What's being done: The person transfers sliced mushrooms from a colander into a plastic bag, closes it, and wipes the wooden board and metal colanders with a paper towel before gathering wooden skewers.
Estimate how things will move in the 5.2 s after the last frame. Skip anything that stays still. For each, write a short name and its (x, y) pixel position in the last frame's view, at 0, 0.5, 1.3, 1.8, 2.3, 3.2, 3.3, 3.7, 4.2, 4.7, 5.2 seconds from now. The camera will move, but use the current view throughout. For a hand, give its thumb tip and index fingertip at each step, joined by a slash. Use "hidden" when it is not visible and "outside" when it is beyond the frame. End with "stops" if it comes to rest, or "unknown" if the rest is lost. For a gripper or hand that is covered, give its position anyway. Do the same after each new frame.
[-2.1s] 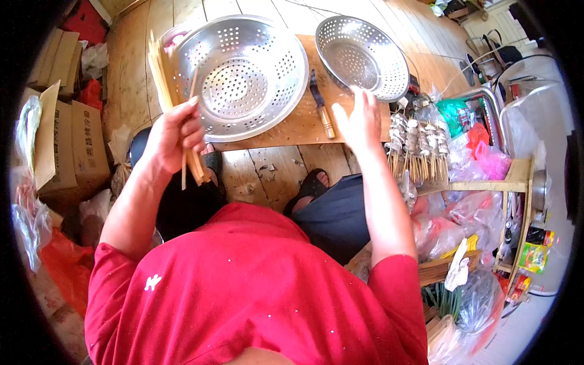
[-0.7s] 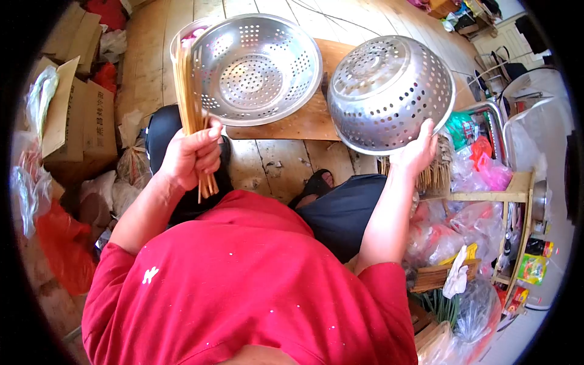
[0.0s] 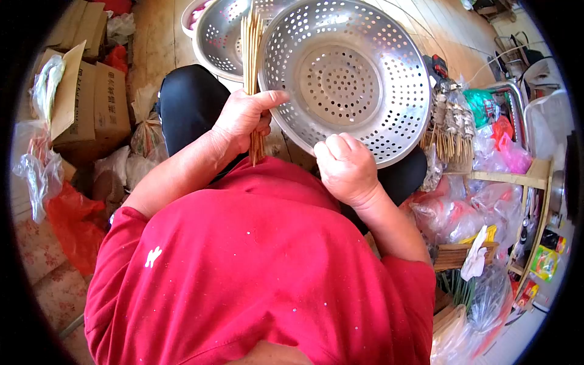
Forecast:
bundle of wooden skewers: (252, 84) (254, 93) (251, 88) (249, 79) (181, 41) (133, 36) (142, 36) (172, 4) outside outside outside
steel colander with an even band of holes: (344, 82) (356, 103) (345, 103) (350, 100) (344, 78) outside outside outside outside outside outside
left hand: (283, 92)/(273, 100) (272, 131)/(279, 116) (266, 130)/(273, 104) (264, 126)/(271, 108) (241, 76)/(239, 44) (163, 43)/(170, 31) (165, 36)/(173, 25) (191, 13)/(197, 9) (197, 9)/(203, 7) (200, 9)/(205, 8) (209, 4)/(214, 4)
right hand: (323, 156)/(327, 159) (330, 124)/(326, 124) (336, 36)/(332, 38) (323, 150)/(313, 153) (337, 162)/(332, 167) (413, 77)/(410, 74) (415, 74)/(414, 75) (390, 50)/(397, 49) (388, 40)/(391, 39) (386, 29)/(387, 27) (376, 20)/(380, 13)

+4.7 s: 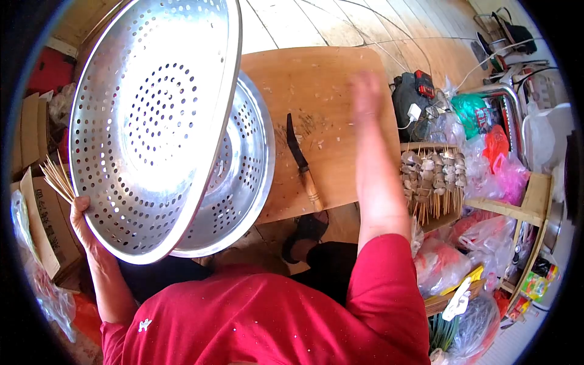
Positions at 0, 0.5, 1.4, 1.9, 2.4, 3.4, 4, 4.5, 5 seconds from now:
bundle of wooden skewers: (62, 184) (63, 176) (218, 70) (285, 81) (284, 88) (112, 241) (125, 239) (90, 256) (84, 241)
steel colander with an even band of holes: (155, 120) (158, 114) (354, 76) (358, 77) (364, 72) stops
steel colander with clustered holes: (233, 172) (233, 172) (233, 172) (233, 172) (233, 172) (233, 172) (177, 173) (124, 189) (103, 171)
white paper towel: (457, 301) (457, 301) (457, 301) (457, 301) (457, 301) (362, 221) (332, 206) (396, 180) (350, 134)
knife with wooden handle: (304, 166) (304, 166) (304, 166) (304, 166) (304, 166) (304, 166) (332, 176) (364, 179) (388, 181)
left hand: (88, 203)/(96, 171) (91, 197)/(100, 165) (266, 79)/(269, 76) (315, 81)/(307, 83) (310, 114)/(305, 98) (125, 226)/(122, 229) (138, 228)/(137, 232) (91, 241)/(89, 244) (80, 222)/(78, 230)
right hand: (351, 79)/(353, 72) (337, 60)/(342, 47) (351, 148)/(349, 136) (373, 197)/(369, 190) (452, 280)/(458, 276) (372, 246)/(382, 229) (332, 233)/(343, 221) (381, 204)/(393, 201) (356, 158)/(363, 149)

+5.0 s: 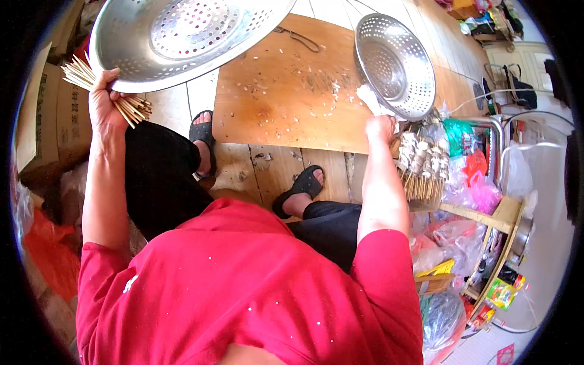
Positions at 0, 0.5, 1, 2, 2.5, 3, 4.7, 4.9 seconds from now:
bundle of wooden skewers: (105, 91) (107, 89) (99, 95) (100, 92) (100, 91) (101, 92) (117, 96) (118, 96)
steel colander with clustered holes: (193, 23) (199, 27) (170, 27) (172, 21) (176, 25) (177, 31) (174, 65) (176, 67)
white paper towel: (373, 101) (280, 122) (290, 76) (285, 52) (290, 43) (258, 139) (257, 157) (257, 157)
left hand: (116, 67)/(108, 75) (117, 67)/(112, 70) (105, 70)/(98, 77) (103, 71)/(100, 74) (102, 71)/(102, 70) (102, 69)/(100, 72) (110, 66)/(105, 73) (109, 68)/(104, 73)
right hand: (373, 120)/(379, 116) (296, 124)/(292, 115) (296, 90)/(298, 79) (298, 46)/(307, 44) (297, 44)/(302, 27) (272, 127)/(268, 122) (272, 158)/(272, 146) (274, 154)/(274, 141)

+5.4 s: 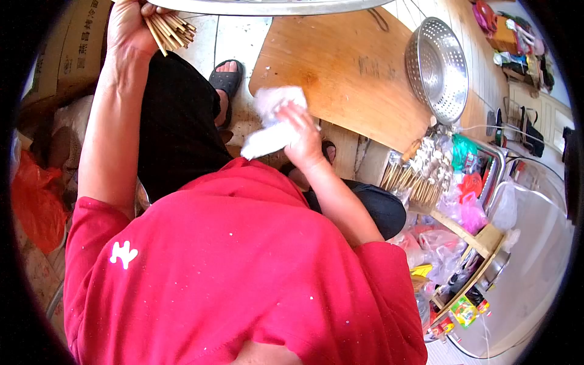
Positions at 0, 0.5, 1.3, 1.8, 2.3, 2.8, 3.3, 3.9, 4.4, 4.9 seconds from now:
bundle of wooden skewers: (164, 26) (162, 29) (137, 44) (146, 20) (124, 17) (130, 19) (136, 16) (164, 21) (214, 22) (213, 48)
steel colander with clustered holes: (269, 5) (297, 4) (200, 15) outside outside outside outside outside (318, 29) (323, 32)
white paper towel: (274, 120) (333, 96) (376, 135) (321, 63) (306, 28) (236, 100) (279, 50) (267, 142) (286, 156) (304, 176)
left hand: outside outside (113, 7)/(107, 14) outside outside outside/(107, 0) outside outside (248, 24)/(244, 26) (249, 46)/(240, 47)
right hand: (286, 124)/(282, 113) (339, 113)/(341, 100) (373, 134)/(378, 131) (345, 58)/(350, 42) (301, 4)/outside (248, 106)/(235, 104) (285, 49)/(275, 39) (269, 148)/(256, 140) (308, 174)/(301, 155) (312, 165)/(313, 155)

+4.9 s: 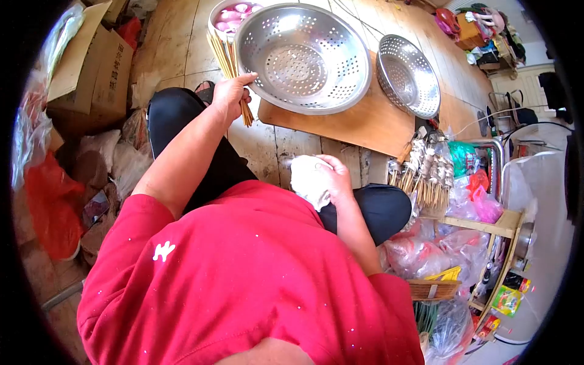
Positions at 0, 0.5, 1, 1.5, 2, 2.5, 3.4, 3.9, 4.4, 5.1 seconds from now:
bundle of wooden skewers: (231, 78) (215, 63) (208, 77) (241, 88) (235, 88) (230, 87) (226, 76) (220, 59) (218, 52) (202, 28)
steel colander with clustered holes: (302, 59) (308, 82) (320, 111) (337, 129) (331, 124) (328, 124) (328, 106) (348, 95) (341, 82) (314, 66)
white paper towel: (310, 180) (305, 114) (361, 150) (358, 121) (320, 143) (279, 167) (362, 115) (310, 169) (349, 120) (298, 188)
left hand: (255, 75)/(249, 77) (242, 83)/(248, 66) (235, 131)/(247, 96) (263, 145)/(276, 103) (260, 139)/(269, 102) (256, 133)/(265, 98) (255, 122)/(269, 91) (272, 104)/(278, 88) (266, 98)/(269, 84) (249, 71)/(248, 62)
right hand: (315, 167)/(315, 161) (317, 121)/(316, 110) (364, 125)/(362, 118) (367, 118)/(375, 103) (338, 140)/(336, 127) (279, 173)/(274, 157) (373, 112)/(369, 96) (319, 158)/(314, 145) (354, 125)/(355, 115) (307, 164)/(297, 155)

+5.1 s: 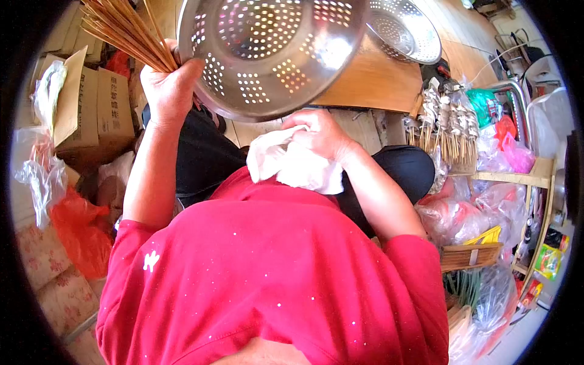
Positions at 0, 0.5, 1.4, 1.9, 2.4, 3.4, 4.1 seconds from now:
bundle of wooden skewers: (141, 44) (196, 71) (193, 102) (269, 80) (376, 70) hidden hidden
steel colander with clustered holes: (269, 35) (278, 45) (283, 50) stops
white paper towel: (292, 162) (338, 142) (384, 85) stops
left hand: (198, 61)/(193, 54) (220, 65)/(217, 63) (205, 88)/(205, 87) (297, 98)/(301, 107) (305, 118)/(304, 107) unknown
right hand: (295, 134)/(284, 128) (348, 114)/(340, 109) (365, 104)/(367, 94) (281, 145)/(285, 125) (363, 98)/(365, 93) (368, 48)/(371, 22) (84, 151)/(84, 68)

